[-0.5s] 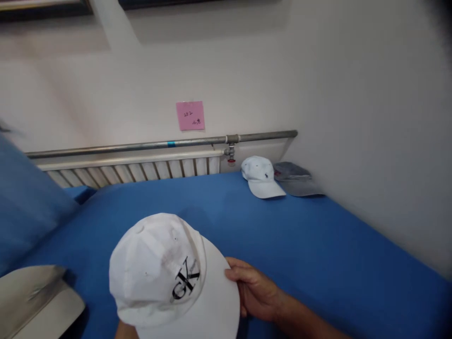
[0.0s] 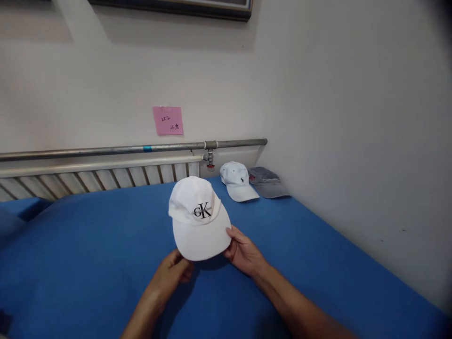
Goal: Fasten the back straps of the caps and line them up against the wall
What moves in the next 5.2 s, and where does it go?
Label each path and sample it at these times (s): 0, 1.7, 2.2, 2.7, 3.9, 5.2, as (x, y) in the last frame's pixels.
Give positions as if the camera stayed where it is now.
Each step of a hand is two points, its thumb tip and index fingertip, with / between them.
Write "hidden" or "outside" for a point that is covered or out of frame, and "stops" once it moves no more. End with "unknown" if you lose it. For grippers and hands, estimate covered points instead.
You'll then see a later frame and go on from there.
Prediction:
white CK logo cap: (199, 218) hidden hidden hidden (209, 186) (209, 186)

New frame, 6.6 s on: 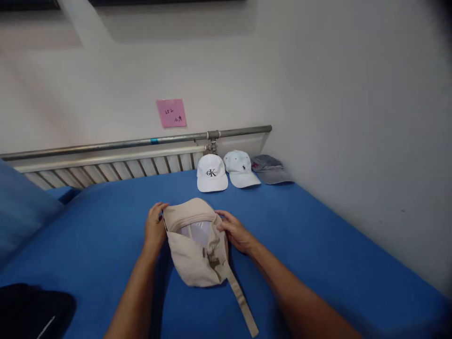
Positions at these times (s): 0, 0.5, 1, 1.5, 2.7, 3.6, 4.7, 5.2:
beige cap: (197, 241) (194, 232) (196, 232) (188, 232) (188, 225) stops
left hand: (167, 214)/(170, 207) (204, 251)/(201, 248) (191, 243)/(193, 243) (187, 233)/(190, 229) (186, 248)/(185, 240) (186, 238)/(184, 241) (189, 236)/(187, 240) (190, 235)/(187, 240)
right hand: (220, 226)/(214, 212) (219, 221)/(216, 210) (244, 265)/(230, 260) (209, 246)/(199, 247) (194, 233)/(195, 236) (202, 235)/(203, 239) stops

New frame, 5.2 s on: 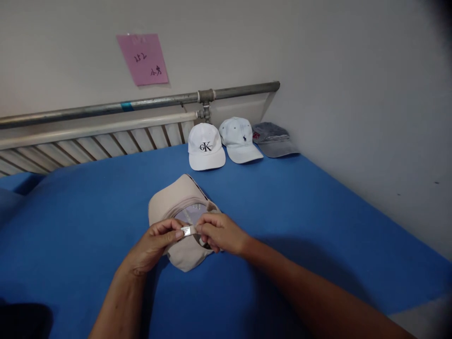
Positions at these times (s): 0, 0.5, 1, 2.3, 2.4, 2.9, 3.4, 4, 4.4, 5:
left hand: (184, 231)/(181, 235) (188, 237)/(185, 228) (191, 233)/(191, 226) (187, 234)/(187, 222) (187, 234)/(188, 223) (190, 238)/(191, 227) (191, 243)/(195, 229) (193, 241)/(196, 227) (190, 237)/(191, 225) (193, 242)/(193, 228)
right hand: (198, 228)/(200, 234) (198, 228)/(198, 232) (199, 227)/(199, 229) (199, 225)/(201, 229) (198, 226)/(201, 230) (198, 231)/(202, 235) (204, 233)/(206, 235) (197, 230)/(201, 232) (204, 234)/(201, 223) (201, 234)/(199, 223)

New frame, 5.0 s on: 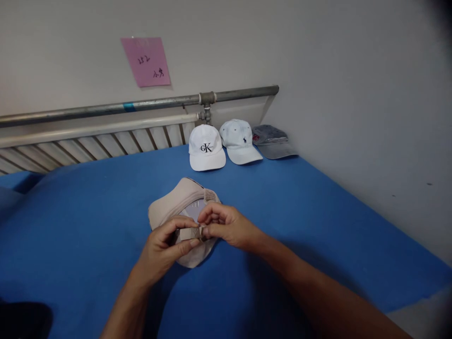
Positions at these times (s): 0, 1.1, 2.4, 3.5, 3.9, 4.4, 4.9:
left hand: (195, 240)/(195, 226) (186, 237)/(188, 247) (191, 247)/(191, 257) (182, 245)/(182, 256) (182, 235)/(182, 247) (177, 232)/(180, 245) (190, 248)/(187, 253)
right hand: (203, 232)/(201, 221) (193, 247)/(190, 236) (197, 255)/(185, 246) (219, 230)/(208, 236) (192, 255)/(186, 242) (189, 247)/(182, 244) (194, 245)/(184, 240)

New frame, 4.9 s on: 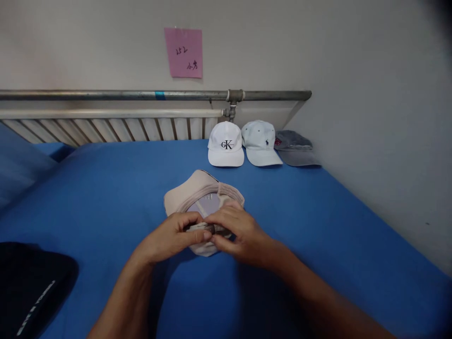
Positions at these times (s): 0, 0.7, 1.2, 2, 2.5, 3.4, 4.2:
left hand: (211, 233)/(206, 237) (213, 230)/(206, 239) (195, 230)/(199, 230) (202, 244)/(206, 246) (207, 224)/(211, 218) (208, 230)/(208, 218) (211, 229)/(206, 218)
right hand: (214, 231)/(206, 225) (215, 227)/(214, 234) (219, 219)/(217, 224) (208, 233)/(207, 230) (215, 222)/(216, 223) (214, 232)/(216, 231) (220, 234)/(214, 236)

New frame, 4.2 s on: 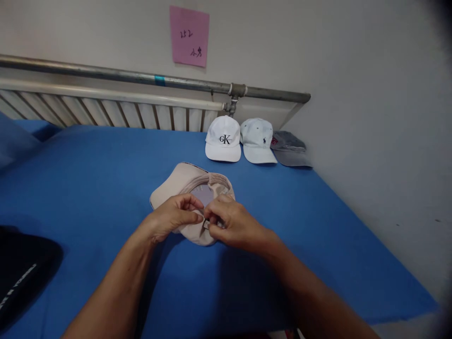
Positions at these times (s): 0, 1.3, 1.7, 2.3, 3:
left hand: (206, 218)/(202, 208) (205, 213)/(199, 205) (204, 214)/(198, 207) (200, 212)/(207, 212) (209, 226)/(201, 231)
right hand: (214, 224)/(209, 225) (203, 218)/(205, 212) (206, 218)/(202, 211) (221, 211)/(214, 207) (217, 223)/(210, 213)

